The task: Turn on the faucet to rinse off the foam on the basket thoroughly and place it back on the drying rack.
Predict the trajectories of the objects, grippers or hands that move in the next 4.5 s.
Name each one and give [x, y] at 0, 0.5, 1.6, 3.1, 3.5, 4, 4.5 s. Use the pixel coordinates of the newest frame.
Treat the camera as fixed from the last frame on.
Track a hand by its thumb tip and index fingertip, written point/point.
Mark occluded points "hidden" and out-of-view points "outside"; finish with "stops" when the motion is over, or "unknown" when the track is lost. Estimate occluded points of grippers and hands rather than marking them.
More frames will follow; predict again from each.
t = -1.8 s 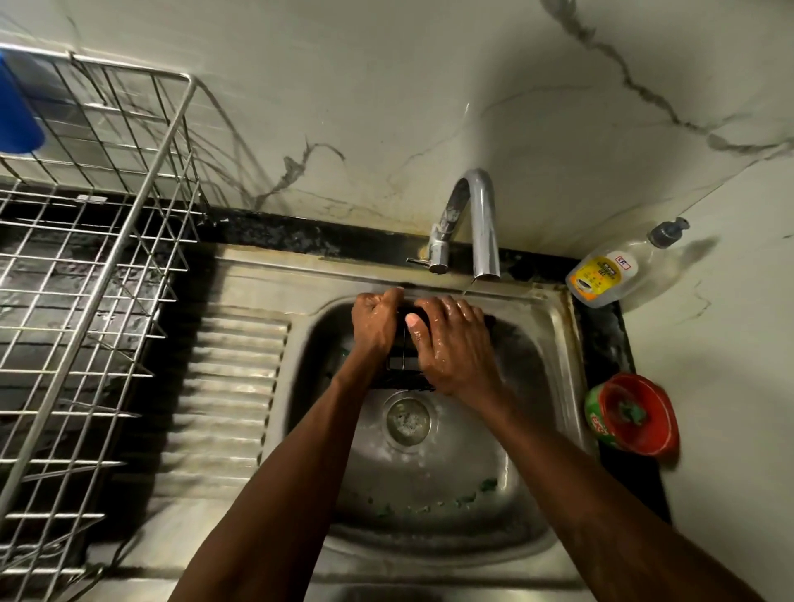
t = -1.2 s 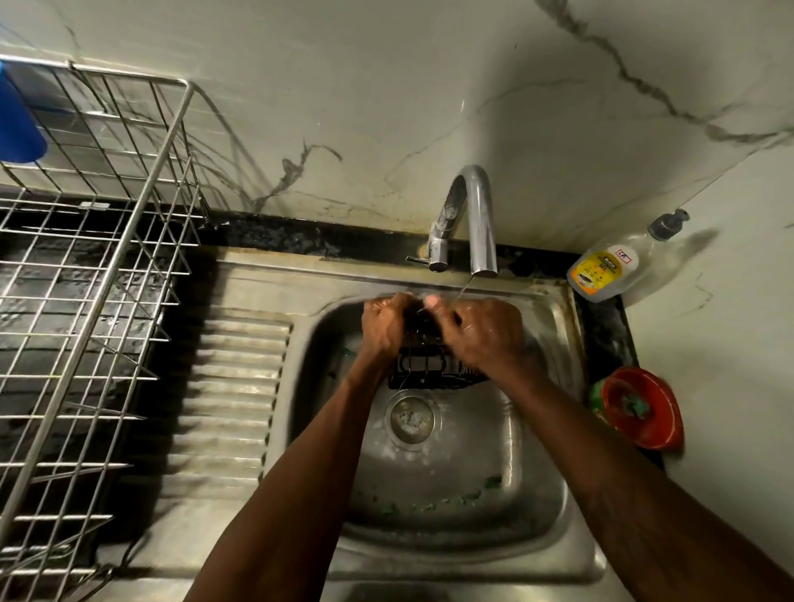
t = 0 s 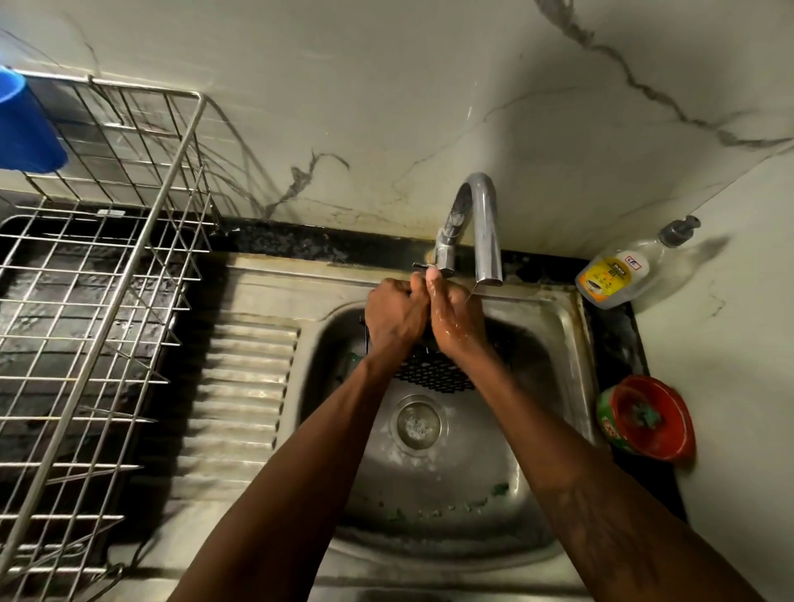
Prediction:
black wire basket: [429, 360] [464, 357] [430, 362] [449, 359] [449, 357] [433, 359] [435, 373]
left hand: [415, 274]/[419, 313] [402, 291]/[407, 320] [405, 306]/[390, 334] [417, 284]/[438, 307] [418, 288]/[422, 320] [384, 296]/[392, 313] [380, 305]/[399, 336]
right hand: [429, 277]/[423, 295] [410, 292]/[403, 309] [453, 311]/[464, 348] [436, 269]/[449, 309] [450, 290]/[467, 325] [426, 284]/[437, 297] [437, 289]/[461, 298]

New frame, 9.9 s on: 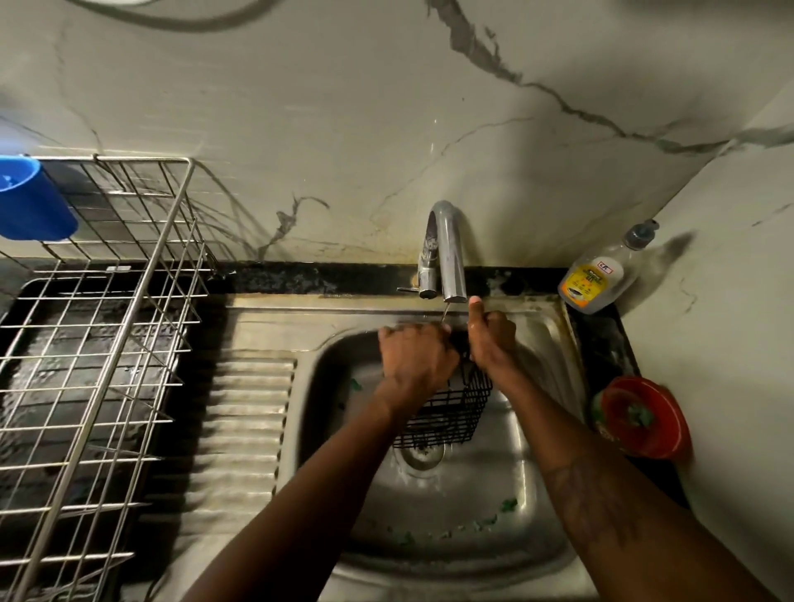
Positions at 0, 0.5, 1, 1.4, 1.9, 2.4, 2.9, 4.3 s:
black wire basket: [447, 397] [442, 397] [429, 392] [436, 381] [432, 382] [415, 376] [412, 379] [434, 440]
left hand: [451, 336]/[444, 344] [471, 334]/[451, 357] [415, 309]/[416, 334] [417, 317]/[429, 332] [399, 319]/[414, 326] [364, 318]/[383, 326] [322, 347]/[335, 348] [384, 385]/[369, 406]
right hand: [477, 297]/[468, 335] [476, 298]/[460, 332] [449, 320]/[441, 343] [439, 297]/[442, 297] [397, 298]/[396, 288] [445, 308]/[446, 299] [489, 341]/[468, 367] [510, 380]/[517, 403]

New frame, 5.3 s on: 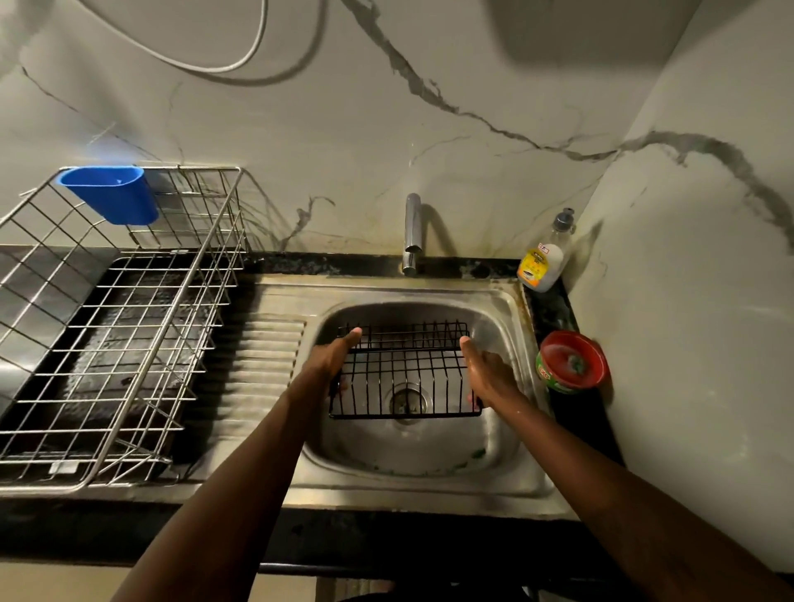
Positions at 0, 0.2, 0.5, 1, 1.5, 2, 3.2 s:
black wire basket: [404, 371] [397, 363] [373, 338] [278, 315] [244, 253] [132, 238] [116, 325]
left hand: [359, 329]/[352, 355] [349, 321]/[346, 348] [319, 304]/[313, 326] [190, 308]/[191, 339] [138, 267]/[135, 289] [28, 258]/[42, 285] [75, 339]/[73, 358]
right hand: [462, 330]/[462, 368] [459, 326]/[457, 361] [440, 289]/[436, 321] [326, 232]/[344, 256] [278, 156]/[281, 166] [137, 150]/[150, 163] [142, 259]/[146, 264]

